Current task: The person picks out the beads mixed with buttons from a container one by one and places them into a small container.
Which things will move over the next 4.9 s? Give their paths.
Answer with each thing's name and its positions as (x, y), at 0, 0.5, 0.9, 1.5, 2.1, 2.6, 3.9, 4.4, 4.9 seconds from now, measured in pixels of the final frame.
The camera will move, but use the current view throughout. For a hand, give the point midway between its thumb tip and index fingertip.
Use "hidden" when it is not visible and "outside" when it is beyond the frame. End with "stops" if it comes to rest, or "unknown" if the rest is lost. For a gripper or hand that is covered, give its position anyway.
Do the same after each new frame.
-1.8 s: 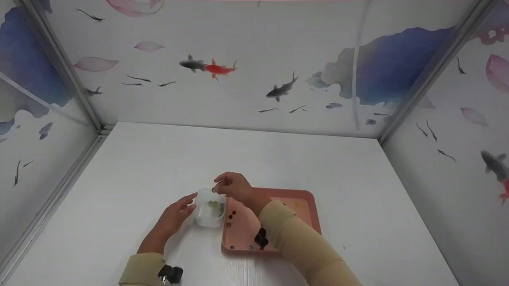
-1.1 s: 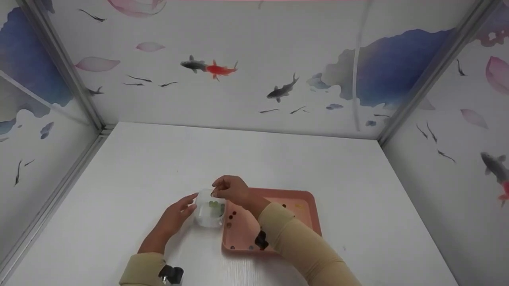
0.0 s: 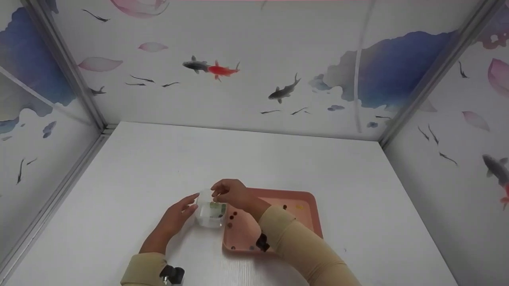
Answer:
small translucent pale bead: (213, 199) (211, 213) (210, 224) stops
right hand: (217, 195) (216, 191) (216, 189) (220, 189) (225, 188) (232, 187) (237, 200) (238, 205) (239, 209)

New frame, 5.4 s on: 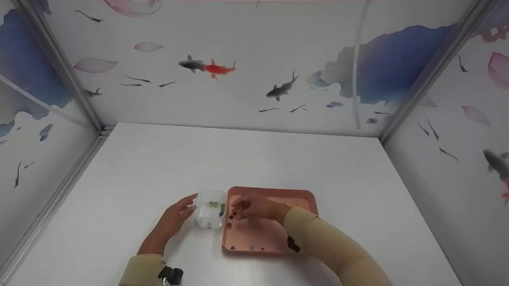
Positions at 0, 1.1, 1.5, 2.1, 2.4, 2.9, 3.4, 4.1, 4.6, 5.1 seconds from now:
translucent gray bead: (229, 226) (229, 226) (229, 226) (229, 225) (229, 225) (229, 224) (229, 244) stops
right hand: (237, 213) (235, 219) (234, 220) (234, 220) (234, 220) (233, 220) (235, 221) (237, 231) (236, 235) (234, 241)

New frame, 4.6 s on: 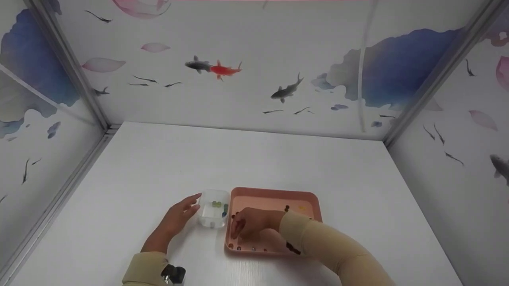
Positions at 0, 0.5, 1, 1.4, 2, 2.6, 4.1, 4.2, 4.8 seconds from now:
translucent gray bead: (231, 245) (231, 245) (232, 246) (232, 245) (233, 240) (238, 232) (237, 198) (236, 197) (229, 195)
right hand: (239, 236) (237, 241) (238, 245) (237, 245) (237, 237) (241, 224) (241, 195) (240, 195) (233, 192)

